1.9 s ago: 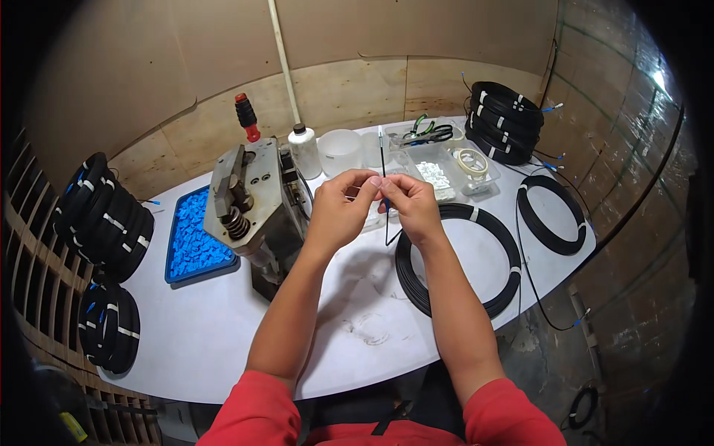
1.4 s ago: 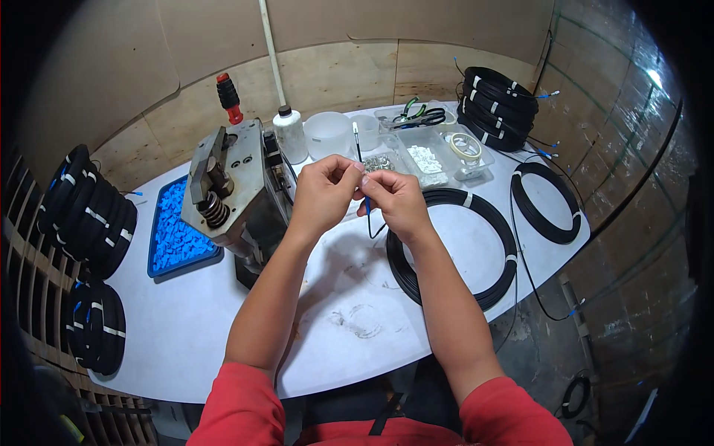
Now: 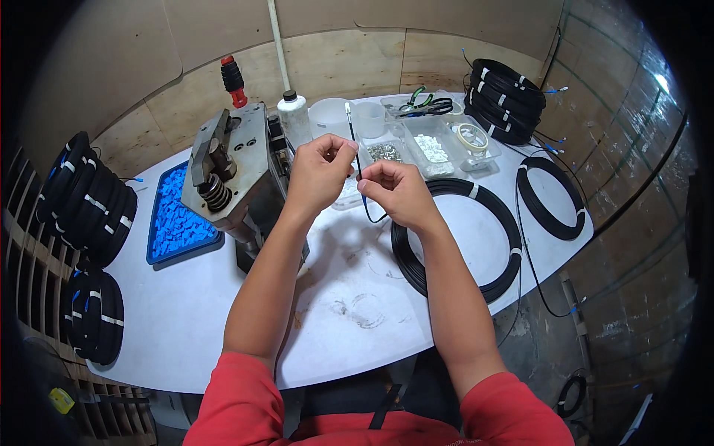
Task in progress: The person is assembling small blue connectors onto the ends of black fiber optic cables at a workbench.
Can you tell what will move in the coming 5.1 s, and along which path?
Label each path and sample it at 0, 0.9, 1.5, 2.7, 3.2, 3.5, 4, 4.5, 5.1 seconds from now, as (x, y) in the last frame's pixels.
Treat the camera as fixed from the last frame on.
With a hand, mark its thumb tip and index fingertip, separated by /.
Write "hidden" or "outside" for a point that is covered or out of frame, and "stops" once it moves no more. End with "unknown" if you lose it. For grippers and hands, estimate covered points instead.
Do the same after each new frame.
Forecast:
black fiber optic cable with white tip: (358, 164) (364, 161) (363, 163) (365, 159) (365, 152) stops
left hand: (354, 144)/(354, 153) (364, 154)/(363, 159) (365, 155)/(363, 159) (369, 156)/(364, 162) (371, 153)/(365, 162) (372, 157)/(367, 163) (373, 156)/(367, 162) (372, 158)/(369, 164) (371, 153)/(368, 152)
right hand: (360, 186)/(360, 184) (363, 174)/(363, 178) (364, 175)/(364, 177) (368, 175)/(370, 178) (364, 171)/(371, 171) (368, 174)/(375, 176) (371, 172)/(376, 175) (369, 174)/(378, 182) (370, 171)/(377, 174)

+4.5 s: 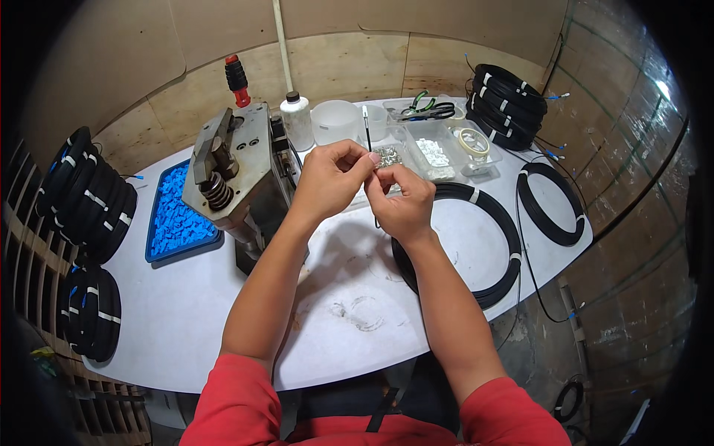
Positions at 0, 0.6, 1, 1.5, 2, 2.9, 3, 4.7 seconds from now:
left hand: (375, 160)/(371, 166) (374, 155)/(370, 154) (374, 155)/(371, 153) (373, 152)/(370, 150) (370, 150)/(368, 147) (369, 149)/(370, 150) stops
right hand: (371, 176)/(380, 184) (372, 173)/(379, 176) (371, 172)/(378, 176) (368, 171)/(375, 174) stops

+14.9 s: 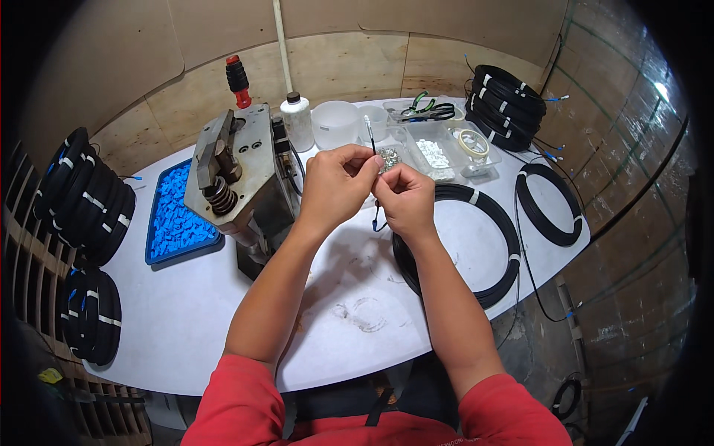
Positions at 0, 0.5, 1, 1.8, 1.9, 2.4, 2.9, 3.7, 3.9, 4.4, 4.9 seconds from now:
black fiber optic cable with white tip: (375, 165) (373, 162) (375, 162) (380, 156) (384, 156) (399, 161) (395, 159) (393, 164) stops
left hand: (376, 160)/(374, 160) (375, 158)/(372, 157) (379, 156)/(376, 160) (373, 157)/(367, 148) (372, 152)/(360, 132) (144, 146)/(136, 128) (185, 191)/(183, 188) (200, 194)/(196, 190) (199, 196)/(195, 190) (199, 192)/(199, 190) (193, 192)/(191, 188)
right hand: (369, 177)/(378, 189) (371, 178)/(381, 186) (371, 176)/(374, 179) (374, 170)/(372, 179) (379, 166)/(379, 175) (394, 168)/(391, 174) (391, 171)/(389, 176) (390, 176)/(389, 181) stops

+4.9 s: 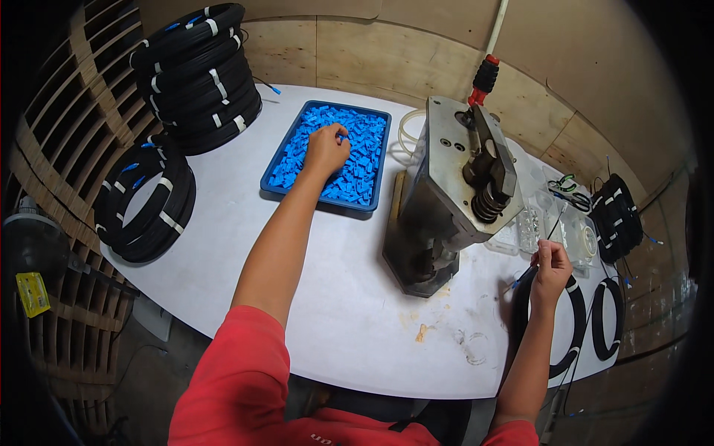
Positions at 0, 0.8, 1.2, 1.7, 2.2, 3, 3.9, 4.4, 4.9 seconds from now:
small blue connector housing: (341, 137) (392, 89) (568, 123) (575, 206) (565, 213) (561, 215) stops
left hand: (345, 141)/(344, 135) (397, 91)/(394, 81) (568, 121)/(566, 97) (573, 208)/(573, 191) (565, 213)/(565, 202) stops
right hand: (544, 242)/(538, 245) (536, 240)/(532, 244) (543, 237)/(538, 240) (554, 242)/(551, 241) (555, 242)/(551, 252) (552, 239)/(541, 255) stops

